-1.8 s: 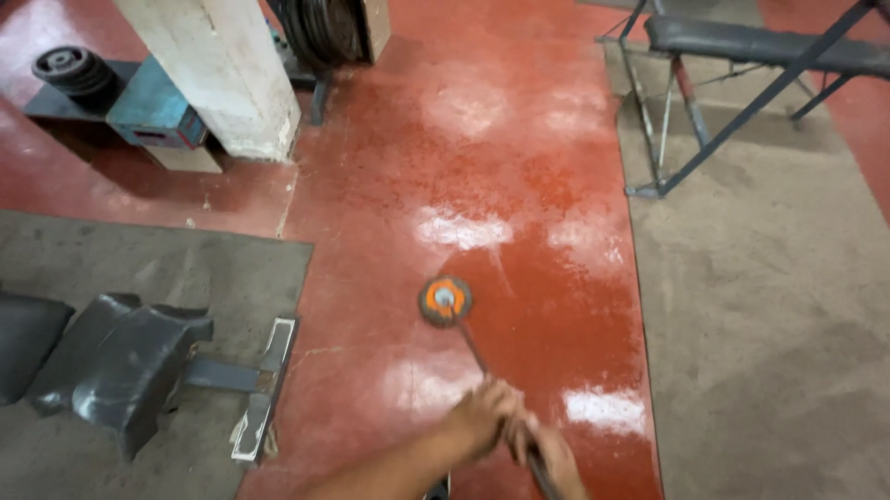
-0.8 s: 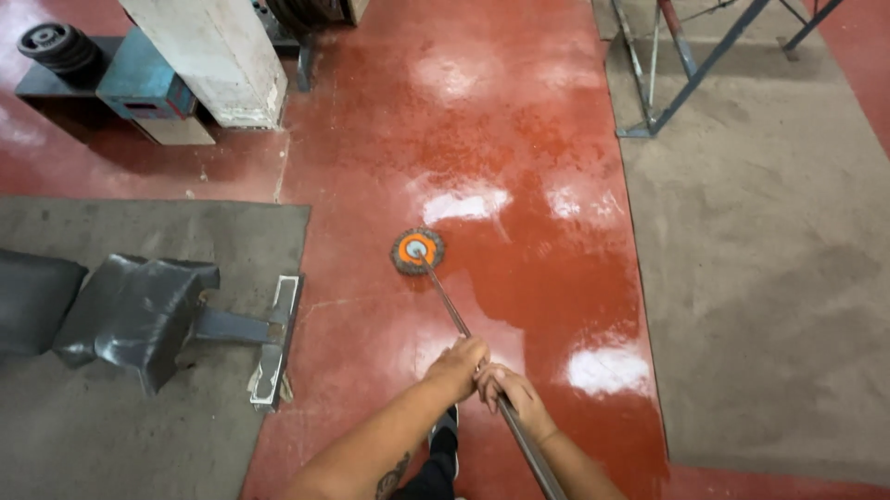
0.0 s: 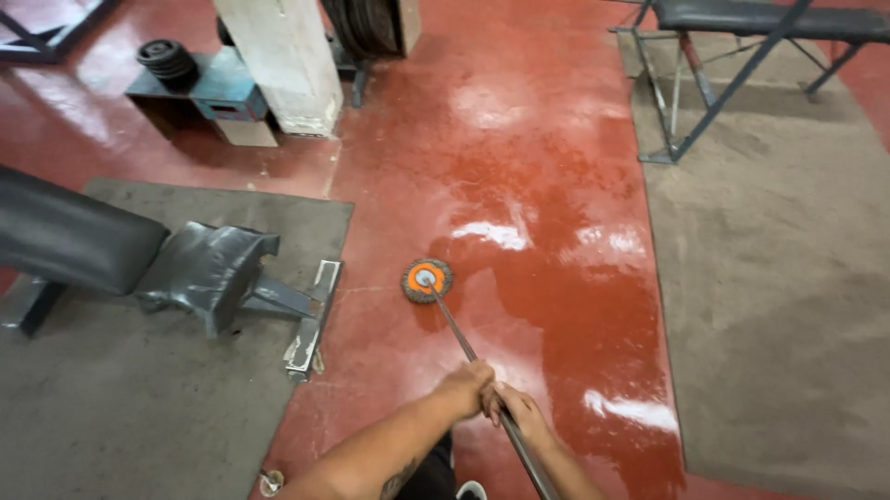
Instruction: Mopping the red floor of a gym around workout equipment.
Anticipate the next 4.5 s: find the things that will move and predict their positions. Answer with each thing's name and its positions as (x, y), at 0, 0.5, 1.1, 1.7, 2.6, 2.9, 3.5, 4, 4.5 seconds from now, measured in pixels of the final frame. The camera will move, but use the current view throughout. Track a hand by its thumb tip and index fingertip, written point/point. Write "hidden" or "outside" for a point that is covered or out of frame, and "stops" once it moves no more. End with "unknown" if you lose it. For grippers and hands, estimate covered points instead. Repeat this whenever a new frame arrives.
long-handled mop with round orange head: (426, 281) (395, 296) (376, 279) (362, 233) (342, 275) (370, 247) (343, 197) (292, 205) (270, 220)
left hand: (490, 392)/(486, 386) (483, 411)/(485, 395) (424, 413)/(428, 402) (391, 351)/(399, 337) (406, 381)/(410, 387) (420, 377)/(429, 368) (385, 304)/(390, 288) (349, 314)/(363, 293) (350, 328)/(362, 312)
right hand: (502, 385)/(489, 410) (500, 400)/(504, 438) (434, 400)/(426, 438) (380, 331)/(372, 361) (395, 394)/(391, 428) (447, 375)/(437, 409) (380, 285)/(383, 312) (354, 287)/(352, 319) (339, 301)/(349, 333)

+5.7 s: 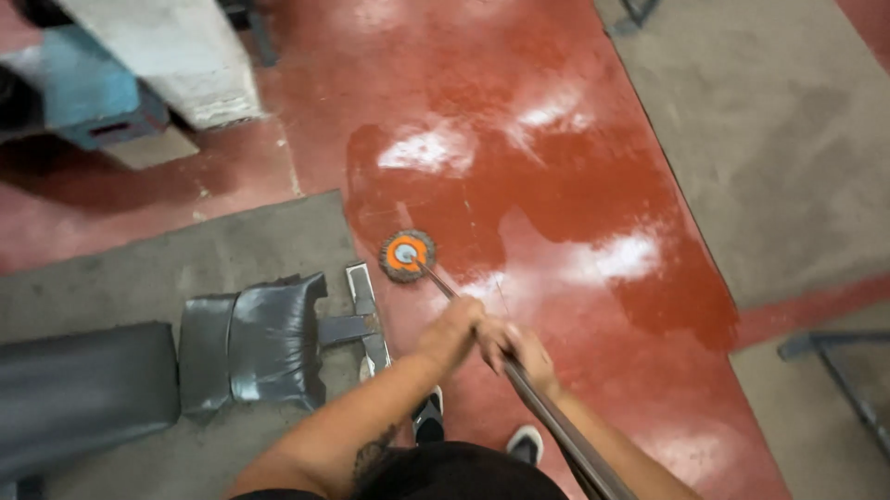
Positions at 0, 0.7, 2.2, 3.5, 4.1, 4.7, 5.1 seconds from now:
long-handled mop with round orange head: (406, 254) (407, 194) (562, 233) (599, 138) (627, 174) (644, 193) (686, 219)
left hand: (479, 327)/(479, 325) (472, 290)/(470, 290) (597, 368)/(591, 366) (578, 258)/(588, 254) (543, 284)/(556, 280) (534, 305)/(543, 303) (577, 325)/(602, 314)
right hand: (516, 323)/(501, 366) (477, 302)/(464, 315) (623, 371)/(592, 394) (581, 247)/(562, 256) (568, 270)/(540, 265) (560, 274)/(520, 276) (616, 311)/(582, 311)

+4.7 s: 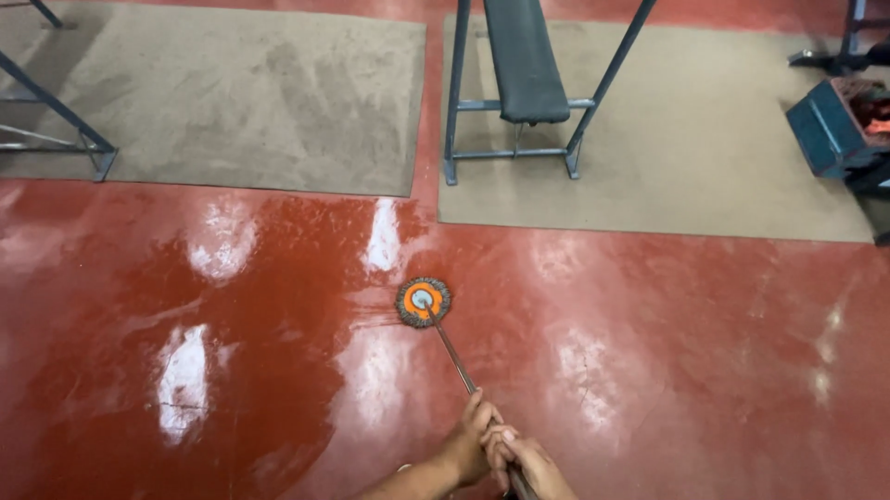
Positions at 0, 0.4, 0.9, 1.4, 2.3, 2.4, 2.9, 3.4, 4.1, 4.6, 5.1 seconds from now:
long-handled mop with round orange head: (423, 301) (455, 273) (510, 284) (637, 333) (783, 319) (787, 299) (807, 221) outside outside outside outside
left hand: (505, 442)/(506, 432) (523, 393)/(516, 366) (576, 421)/(572, 389) (652, 490)/(680, 471) (733, 435)/(740, 434) (733, 410)/(738, 411) (726, 324)/(733, 325) (803, 298)/(815, 302) outside outside outside
right hand: (510, 431)/(496, 473) (543, 374)/(534, 405) (613, 407)/(595, 444) (695, 484)/(658, 495) (775, 411)/(752, 432) (776, 387)/(751, 404) (790, 281)/(758, 295) (889, 262)/(849, 271) outside outside outside

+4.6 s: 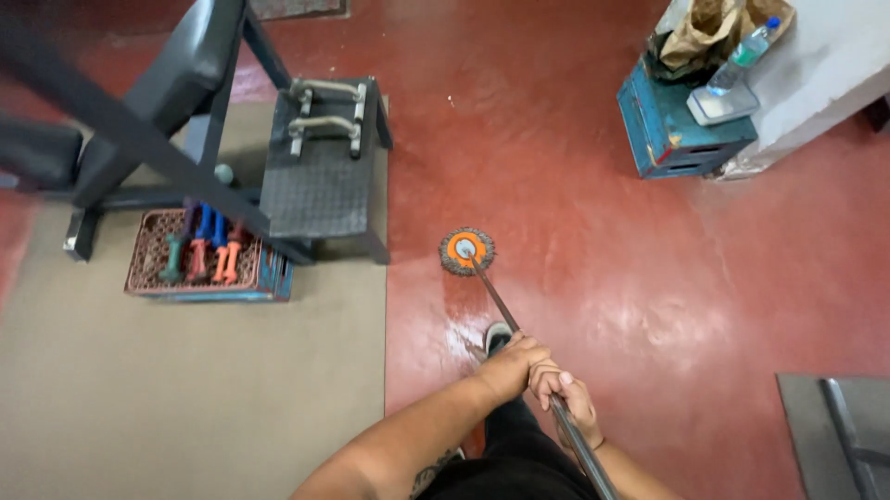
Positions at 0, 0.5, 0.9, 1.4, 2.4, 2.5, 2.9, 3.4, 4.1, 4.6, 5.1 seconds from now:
long-handled mop with round orange head: (466, 251) (458, 144) (444, 69) (423, 11) outside outside outside outside outside outside outside
left hand: (539, 371)/(547, 368) (517, 247)/(523, 244) (502, 157)/(510, 153) (481, 95)/(492, 91) outside outside outside outside outside outside outside
right hand: (565, 373)/(549, 404) (530, 220)/(523, 252) (512, 121)/(507, 152) (484, 47)/(484, 76) outside outside outside outside outside outside outside

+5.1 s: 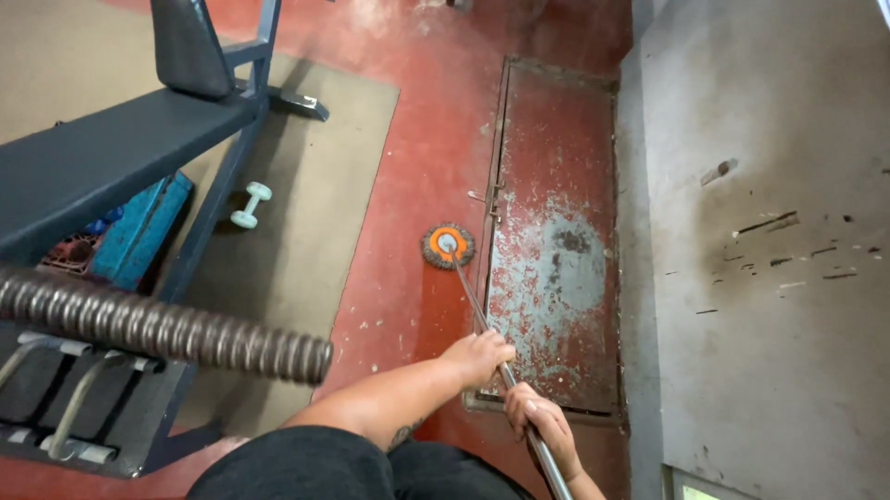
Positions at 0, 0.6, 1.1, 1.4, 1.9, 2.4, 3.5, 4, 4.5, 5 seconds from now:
long-handled mop with round orange head: (448, 244) (459, 211) (468, 251) (476, 269) (475, 214) (468, 146) (511, 154) (509, 142) (511, 197) (510, 180)
left hand: (499, 370)/(506, 360) (525, 331)/(526, 314) (538, 383)/(540, 352) (548, 399)/(551, 387) (541, 348)/(541, 343) (531, 270)/(532, 265) (554, 276)/(556, 276) (544, 291)/(552, 277) (558, 335)/(557, 331) (556, 316)/(556, 313)
right hand: (529, 404)/(523, 432) (529, 329)/(529, 359) (582, 407)/(558, 433) (585, 426)/(582, 460) (575, 366)/(572, 399) (561, 266)/(554, 301) (605, 306)/(582, 337) (594, 284)/(572, 313) (607, 352)/(580, 386) (606, 331)/(584, 363)

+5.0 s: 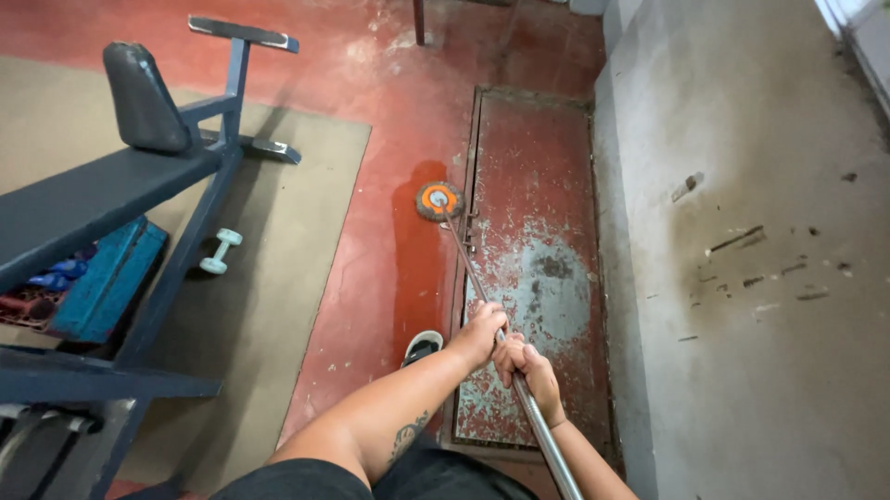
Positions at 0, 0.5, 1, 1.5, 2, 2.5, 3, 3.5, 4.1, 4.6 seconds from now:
long-handled mop with round orange head: (439, 200) (437, 100) (426, 65) (405, 140) (390, 230) (384, 207) (368, 122) (366, 133) (357, 244) (323, 285)
left hand: (505, 333)/(504, 330) (505, 226)/(496, 225) (490, 186)/(488, 182) (475, 267)/(472, 261) (483, 360)/(482, 347) (482, 337)/(480, 333) (457, 235)/(458, 233) (445, 247)/(448, 245) (457, 395)/(456, 372) (447, 423)/(446, 414)
right hand: (530, 347)/(514, 380) (518, 211)/(508, 245) (503, 159)/(496, 189) (491, 264)/(482, 290) (506, 381)/(494, 417) (502, 348)/(493, 386) (475, 225)/(465, 257) (462, 237)/(453, 267) (477, 397)/(474, 433) (469, 456)/(465, 499)

